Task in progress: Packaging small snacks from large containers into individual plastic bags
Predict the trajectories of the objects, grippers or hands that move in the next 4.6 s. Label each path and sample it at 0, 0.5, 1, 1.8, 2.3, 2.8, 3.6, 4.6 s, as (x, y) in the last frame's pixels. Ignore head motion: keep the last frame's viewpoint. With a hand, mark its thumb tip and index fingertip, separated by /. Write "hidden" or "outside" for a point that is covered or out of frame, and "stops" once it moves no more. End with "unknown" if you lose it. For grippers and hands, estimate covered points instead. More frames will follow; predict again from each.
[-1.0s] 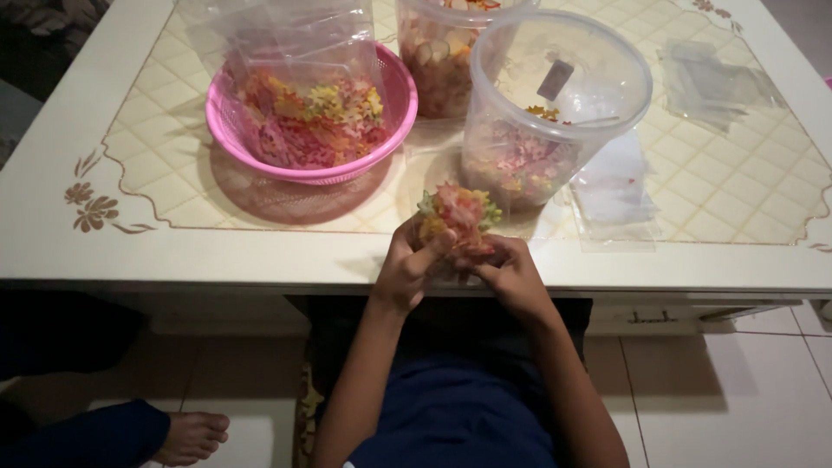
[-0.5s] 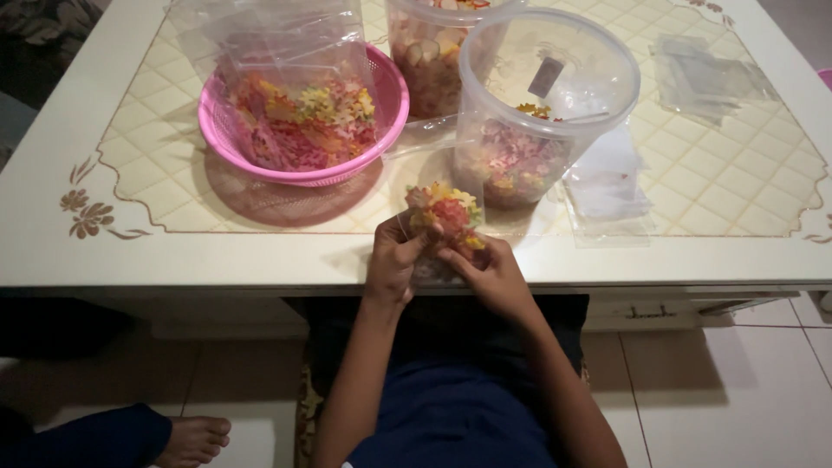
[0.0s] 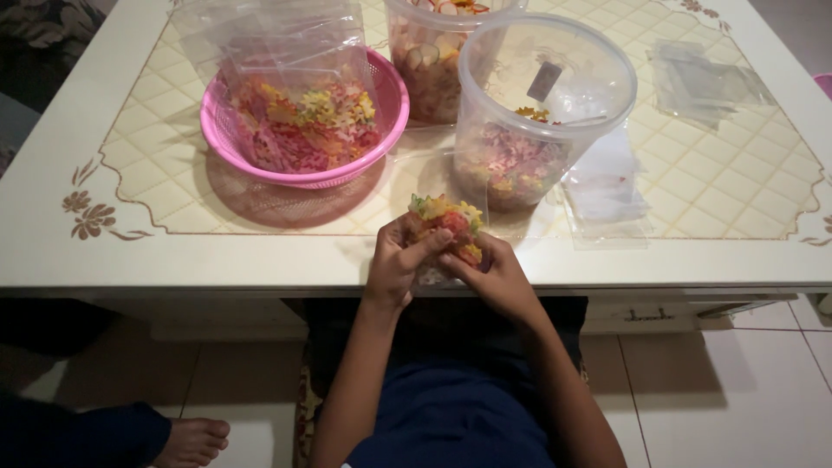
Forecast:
small clear bag of colorful snacks: (446, 226) (434, 229) (434, 229) (453, 219) (471, 216) (468, 203) (443, 222) (446, 242)
left hand: (456, 231)/(445, 223) (446, 226)/(436, 207) (448, 234)/(436, 214) (457, 252)/(445, 197) (455, 243)/(456, 221) (454, 237)/(455, 235) (445, 232)/(451, 224) (456, 241)/(448, 225)
right hand: (433, 263)/(444, 254) (435, 266)/(446, 258) (438, 270)/(442, 254) (444, 256)/(467, 264) (443, 250)/(460, 258) (456, 241)/(457, 257) (445, 254)/(460, 265) (448, 247)/(459, 262)

